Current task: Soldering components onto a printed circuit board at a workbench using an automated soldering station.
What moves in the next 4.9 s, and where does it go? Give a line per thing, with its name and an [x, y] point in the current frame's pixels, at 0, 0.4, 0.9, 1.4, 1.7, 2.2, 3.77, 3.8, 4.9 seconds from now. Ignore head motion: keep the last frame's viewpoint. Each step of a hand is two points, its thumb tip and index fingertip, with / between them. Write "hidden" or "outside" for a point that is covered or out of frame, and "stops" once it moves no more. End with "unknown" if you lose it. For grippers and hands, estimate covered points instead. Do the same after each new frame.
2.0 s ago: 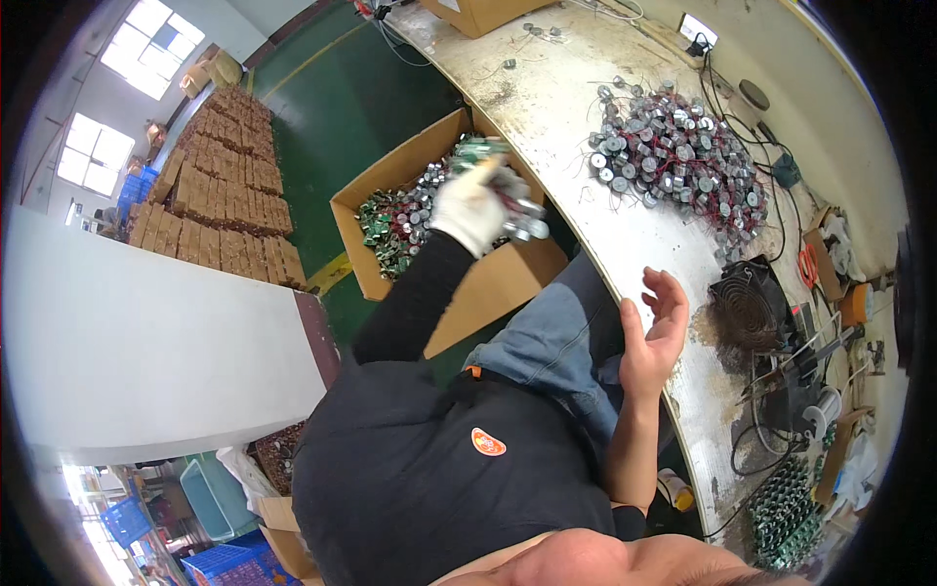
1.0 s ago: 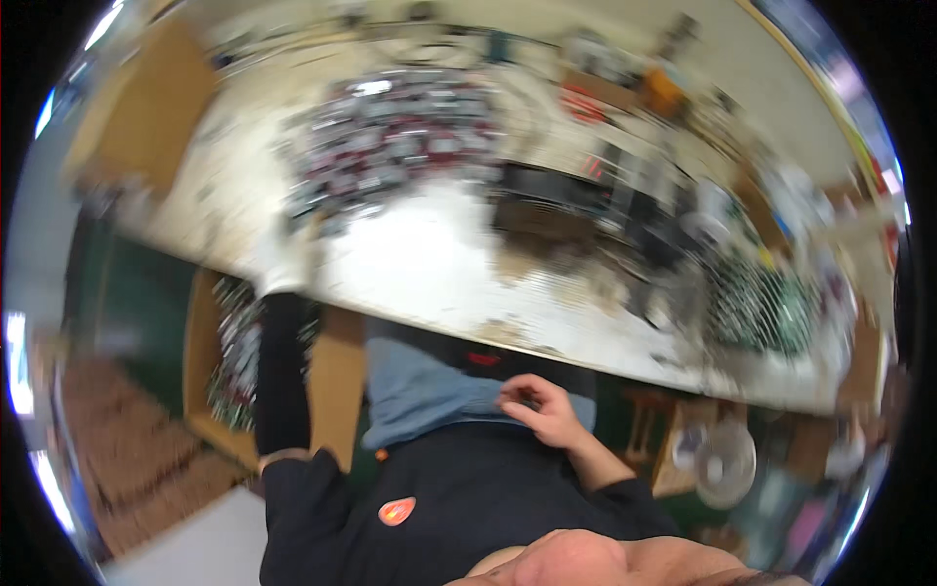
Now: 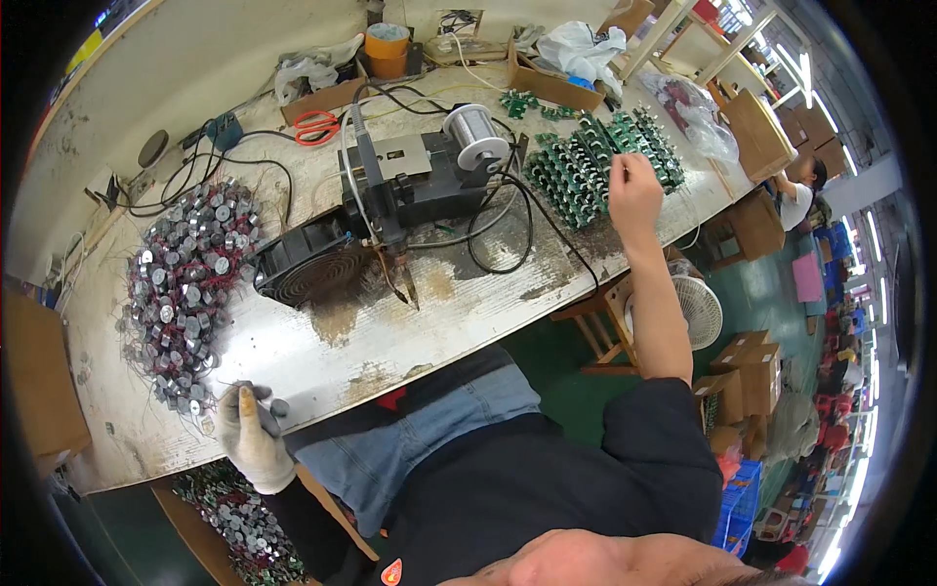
green circuit board strip: [606, 139] [496, 289] [473, 309] [458, 340] [454, 344] [447, 342] stops
silver disc component with wires: [278, 407] [331, 370] [326, 358] [338, 345] [346, 337] [359, 324] hidden hidden hidden
left hand: [242, 389]/[249, 382] [318, 360]/[313, 348] [370, 353]/[371, 350] [398, 338]/[400, 338] [405, 335]/[403, 334] [417, 336]/[413, 335] [414, 328]/[416, 335] [415, 328]/[416, 335] [408, 322]/[416, 330]
right hand: [615, 160]/[618, 165] [527, 303]/[530, 302] [476, 311]/[469, 283] [462, 339]/[461, 311] [460, 344]/[457, 315] [452, 344]/[447, 314] stops

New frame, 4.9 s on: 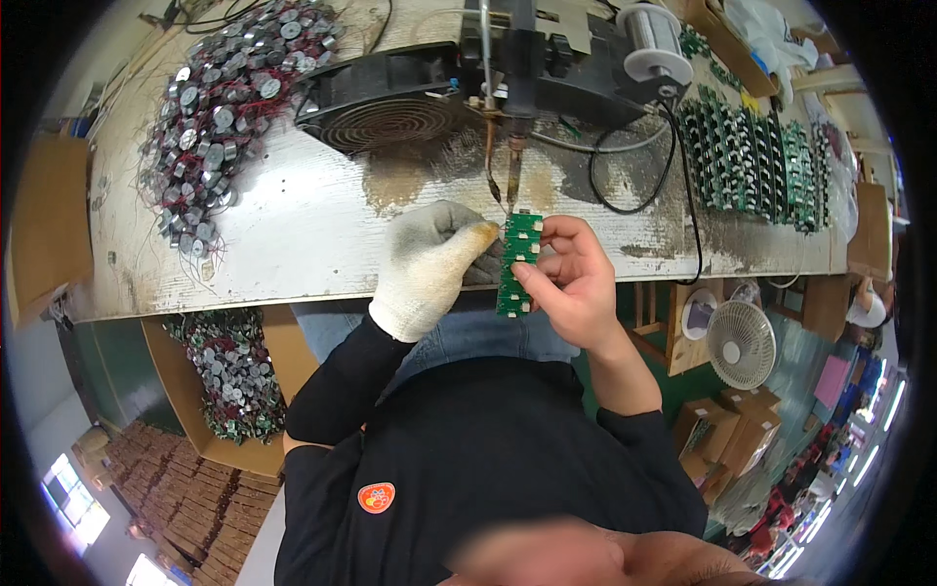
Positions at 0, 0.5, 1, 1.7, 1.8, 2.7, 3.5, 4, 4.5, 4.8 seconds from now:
green circuit board strip: [518, 264] [556, 221] [551, 217] [549, 222] [547, 221] [520, 235] [521, 236] [518, 237] stops
silver disc component with wires: hidden hidden hidden [256, 186] [245, 192] [402, 223] hidden hidden hidden hidden
left hand: [486, 225]/[491, 236] [334, 186]/[307, 166] [265, 141]/[242, 156] [282, 220]/[269, 216] [282, 218]/[280, 211] [470, 234]/[478, 235] [483, 219]/[486, 225] [477, 220]/[483, 229] [488, 230]/[486, 236] [489, 235]/[487, 235]
right hand: [520, 272]/[533, 232] [554, 232]/[573, 188] [542, 236]/[566, 185] [542, 239]/[564, 188] [538, 240]/[563, 185] [521, 269]/[539, 194] [523, 273]/[540, 193] stops

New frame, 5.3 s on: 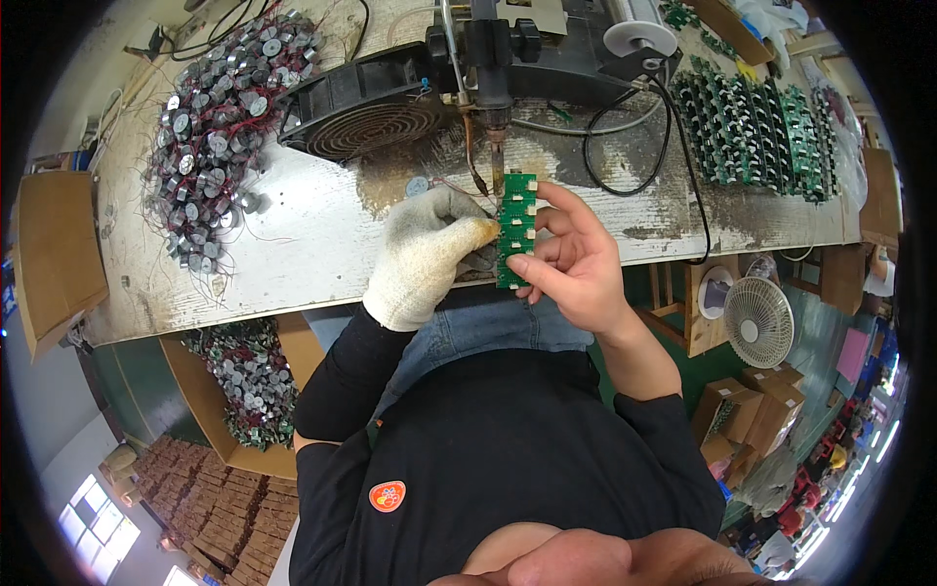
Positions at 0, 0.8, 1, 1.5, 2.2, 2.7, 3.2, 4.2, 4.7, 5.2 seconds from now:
green circuit board strip: [517, 230] [514, 233] [514, 235] [514, 234] [508, 232] [535, 205] [534, 203] [532, 203] [535, 206] [514, 215]
silver disc component with wires: hidden hidden hidden hidden hidden [250, 207] [270, 222] [319, 258] [328, 206] [387, 210]
left hand: [486, 224]/[482, 225] [484, 223]/[484, 230] [484, 224]/[482, 231] [485, 223]/[485, 230] [452, 232]/[450, 223] [269, 207]/[245, 208] [263, 208]/[252, 212] [278, 225]/[289, 204] [288, 205]/[307, 192] [446, 220]/[452, 220]
right hand: [520, 265]/[531, 183] [519, 267]/[531, 187] [518, 268]/[530, 188] [518, 268]/[530, 189] [513, 261]/[525, 188] [536, 231]/[550, 169] [537, 229]/[550, 169] [534, 233]/[550, 169] [537, 236]/[553, 171] [521, 252]/[536, 178]

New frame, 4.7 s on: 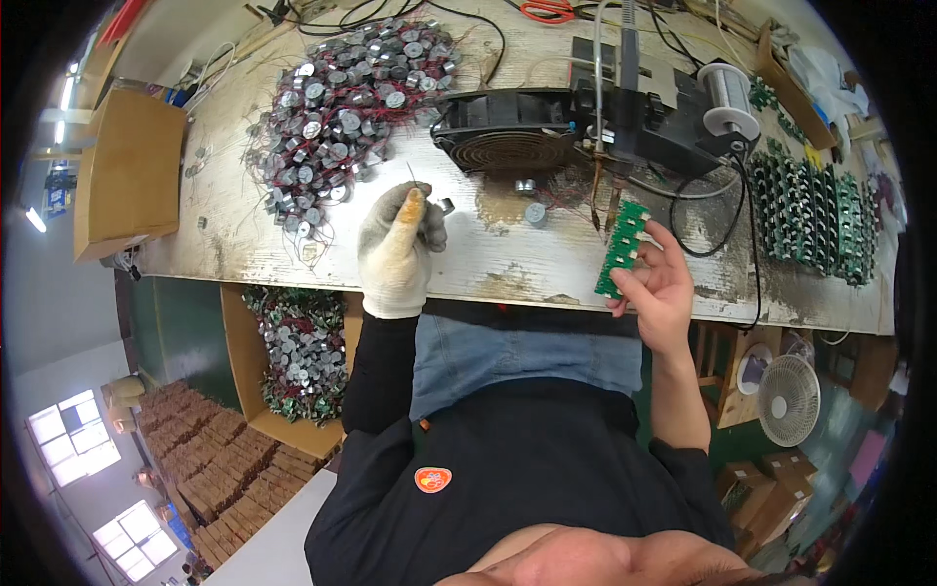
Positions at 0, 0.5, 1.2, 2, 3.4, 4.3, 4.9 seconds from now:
silver disc component with wires: [445, 207] [498, 224] [517, 227] hidden hidden hidden hidden
left hand: [411, 195]/[427, 189] [548, 245]/[550, 247] [572, 254]/[570, 259] [580, 254]/[575, 256] [577, 253]/[573, 260] [575, 242]/[578, 252] [546, 277]/[536, 231]

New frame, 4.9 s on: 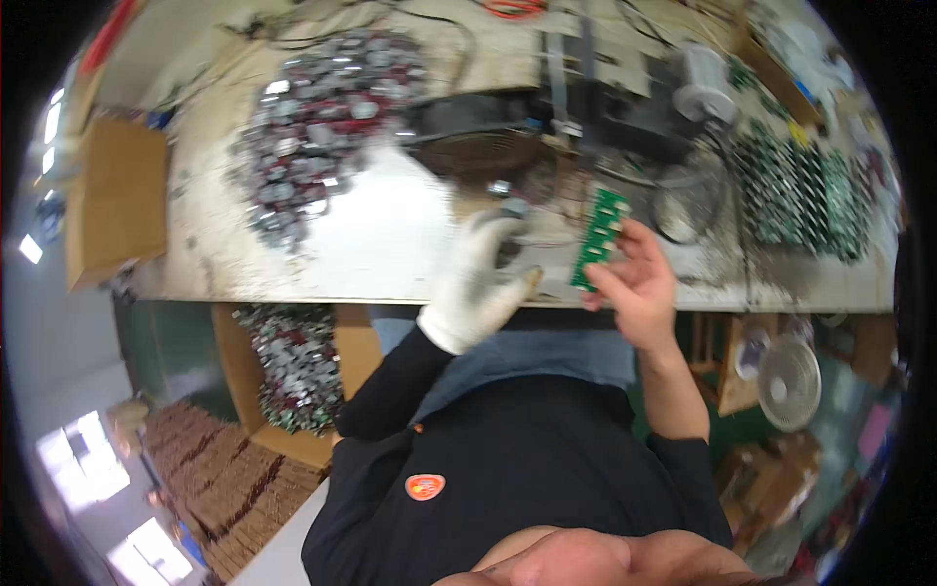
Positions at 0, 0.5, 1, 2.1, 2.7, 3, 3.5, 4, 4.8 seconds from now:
left hand: [532, 278]/[521, 231] [350, 194]/[328, 196] [340, 216]/[318, 202] [466, 240]/[460, 228] [548, 259]/[547, 263] [555, 253]/[555, 257] [556, 242]/[559, 249] stops
right hand: [593, 271]/[609, 222] [605, 253]/[618, 213] [605, 253]/[619, 212] [605, 260]/[620, 216] [589, 269]/[604, 220] [594, 269]/[608, 216] stops

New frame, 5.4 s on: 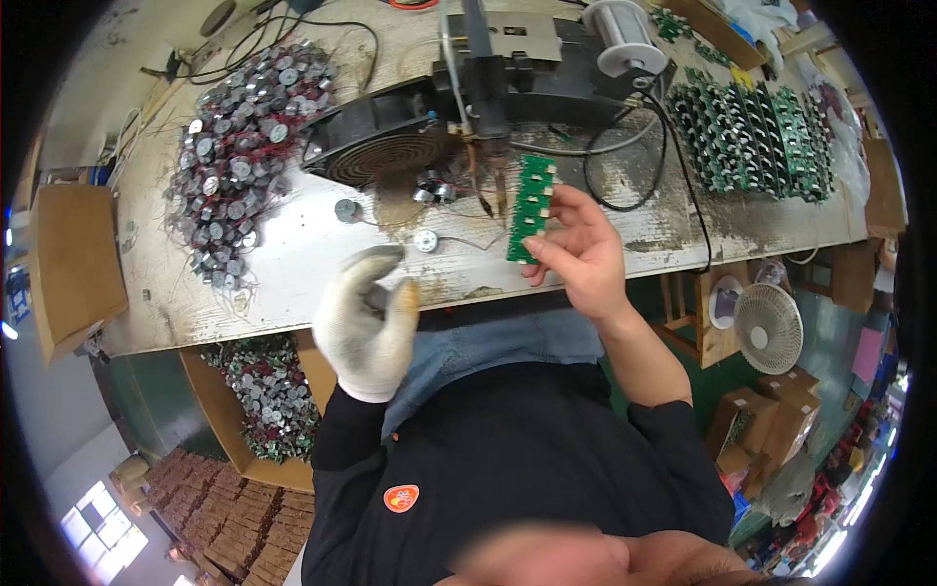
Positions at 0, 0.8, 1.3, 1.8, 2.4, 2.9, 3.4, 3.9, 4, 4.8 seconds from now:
green circuit board strip: [531, 209] [538, 202] hidden hidden [532, 200] [528, 205] [536, 195] [539, 182] [541, 180] [537, 189]
left hand: [407, 283]/[389, 260] [372, 242]/[379, 220] [381, 263]/[385, 238] [374, 260]/[382, 240] [384, 245]/[394, 229] [467, 250]/[460, 239] [483, 235]/[490, 238] [483, 225]/[486, 230] [484, 226]/[487, 232] [489, 233]/[490, 236]

